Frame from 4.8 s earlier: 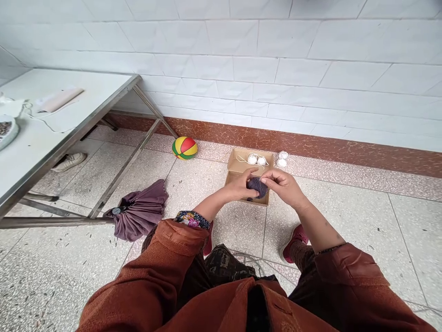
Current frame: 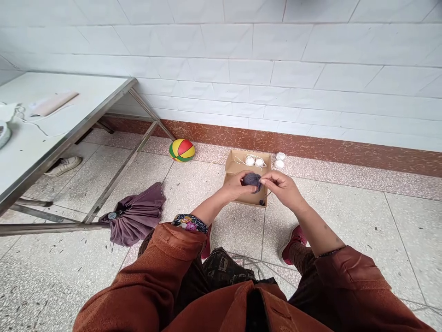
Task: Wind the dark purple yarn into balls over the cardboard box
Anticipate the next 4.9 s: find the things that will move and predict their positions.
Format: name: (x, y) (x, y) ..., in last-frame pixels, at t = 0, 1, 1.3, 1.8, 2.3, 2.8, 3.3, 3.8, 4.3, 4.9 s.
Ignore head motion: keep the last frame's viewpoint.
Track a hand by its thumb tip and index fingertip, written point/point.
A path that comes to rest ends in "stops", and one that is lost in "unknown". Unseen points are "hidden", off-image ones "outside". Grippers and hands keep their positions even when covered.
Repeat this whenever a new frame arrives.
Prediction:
large dark purple yarn ball: (251, 182) (255, 184) (258, 182) (252, 179) (256, 177) (253, 180) (262, 189) (257, 181) (256, 186) (254, 178)
left hand: (257, 188)/(256, 175) (259, 192)/(258, 176) (255, 186)/(261, 170) (257, 188)/(255, 173) (253, 180)/(258, 169) (260, 187)/(256, 174) (263, 191)/(265, 181) (256, 185)/(258, 171) (259, 195)/(258, 178) (254, 182)/(255, 169)

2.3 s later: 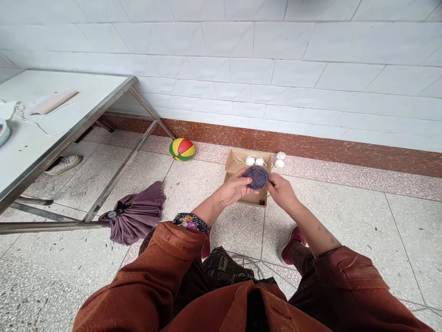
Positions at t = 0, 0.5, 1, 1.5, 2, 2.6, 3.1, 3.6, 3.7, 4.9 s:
large dark purple yarn ball: (256, 177) (253, 179) (263, 189) (257, 181) (256, 185) (254, 178) (257, 189) (253, 177) stops
left hand: (254, 180)/(258, 169) (260, 187)/(256, 173) (263, 191)/(266, 181) (256, 185)/(259, 170) (259, 194)/(259, 177) (254, 181)/(255, 169) (259, 196)/(258, 172) (251, 180)/(255, 163) (250, 178)/(252, 163) (250, 181)/(252, 169)
right hand: (264, 181)/(261, 184) (263, 180)/(261, 183) (267, 175)/(266, 180) (263, 183)/(260, 186) (264, 181)/(264, 185) (262, 186)/(261, 188) (263, 182)/(264, 186) (260, 184)/(261, 189) (257, 187)/(258, 192) (259, 188)/(259, 193)

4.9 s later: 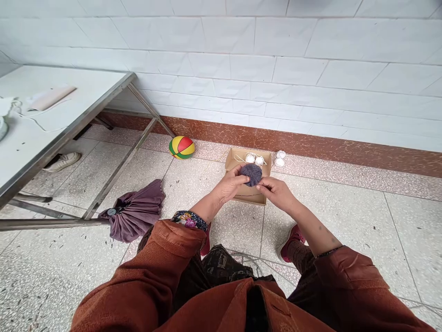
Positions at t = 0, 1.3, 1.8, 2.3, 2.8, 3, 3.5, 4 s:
large dark purple yarn ball: (251, 174) (249, 176) (261, 189) (248, 173) (260, 194) (263, 193) (248, 180) (263, 196)
left hand: (250, 180)/(252, 168) (251, 180)/(251, 169) (258, 196)/(265, 171) (249, 175)/(249, 167) (260, 200)/(265, 182) (257, 197)/(267, 174) (252, 180)/(252, 172) (258, 200)/(267, 177)
right hand: (258, 187)/(258, 192) (253, 193)/(252, 197) (266, 175)/(265, 180) (255, 190)/(254, 194) (260, 180)/(259, 184) (263, 177)/(263, 182) (258, 187)/(256, 189) (262, 179)/(261, 183)

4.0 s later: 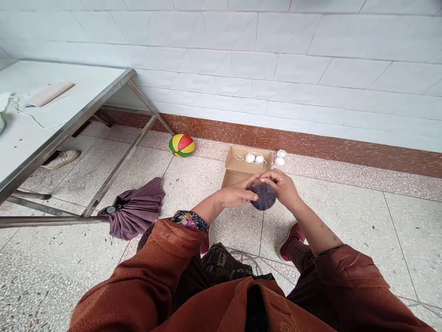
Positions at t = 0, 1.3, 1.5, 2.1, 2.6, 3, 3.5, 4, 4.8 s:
large dark purple yarn ball: (263, 196) (250, 177) (248, 179) (253, 177) (258, 193) (259, 186) (249, 178) (263, 193) (255, 188)
left hand: (258, 199)/(268, 177) (252, 180)/(253, 171) (252, 186)/(251, 172) (254, 184)/(256, 170) (259, 202)/(258, 172) (259, 196)/(266, 177) (255, 186)/(253, 174) (262, 204)/(270, 175) (257, 194)/(260, 176)
right hand: (262, 178)/(261, 182) (261, 185)/(261, 190) (257, 188)/(257, 193) (261, 184)/(260, 189) (259, 183)/(257, 187) (263, 182)/(260, 184) (259, 186)/(258, 191) (264, 178)/(263, 183) (263, 181)/(261, 184)

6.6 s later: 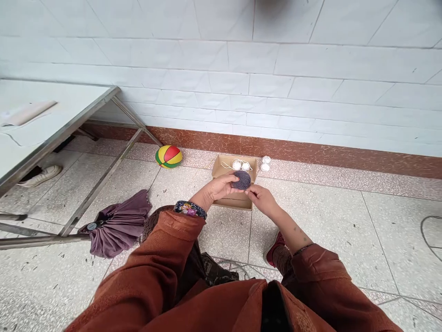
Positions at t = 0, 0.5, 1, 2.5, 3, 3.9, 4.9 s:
large dark purple yarn ball: (240, 180) (237, 201) (225, 192) (215, 230) (219, 238) (221, 247) (217, 230)
left hand: (240, 180)/(244, 174) (238, 205)/(245, 191) (224, 194)/(230, 186) (215, 233)/(218, 223) (208, 243)/(224, 230) (216, 252)/(224, 226) (215, 233)/(221, 219)
right hand: (246, 192)/(245, 197) (240, 191)/(240, 194) (233, 200)/(236, 205) (219, 242)/(219, 241) (225, 228)/(225, 230) (221, 222)/(222, 223) (214, 217)/(217, 220)

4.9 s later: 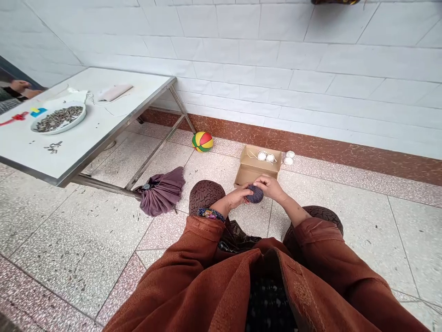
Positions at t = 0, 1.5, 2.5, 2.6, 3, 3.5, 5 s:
large dark purple yarn ball: (254, 194) (254, 186) (255, 187) (252, 183) (251, 187) (259, 198) (245, 182)
left hand: (253, 194)/(257, 186) (251, 187)/(258, 181) (252, 190)/(258, 177) (250, 185)/(255, 177) (253, 189)/(253, 183) (257, 199)/(264, 191) (247, 181)/(247, 177)
right hand: (253, 182)/(254, 186) (260, 185)/(258, 188) (259, 184)/(257, 187) (258, 188)/(257, 191) (258, 192)/(258, 195) (256, 185)/(258, 189) (256, 193)/(256, 196)

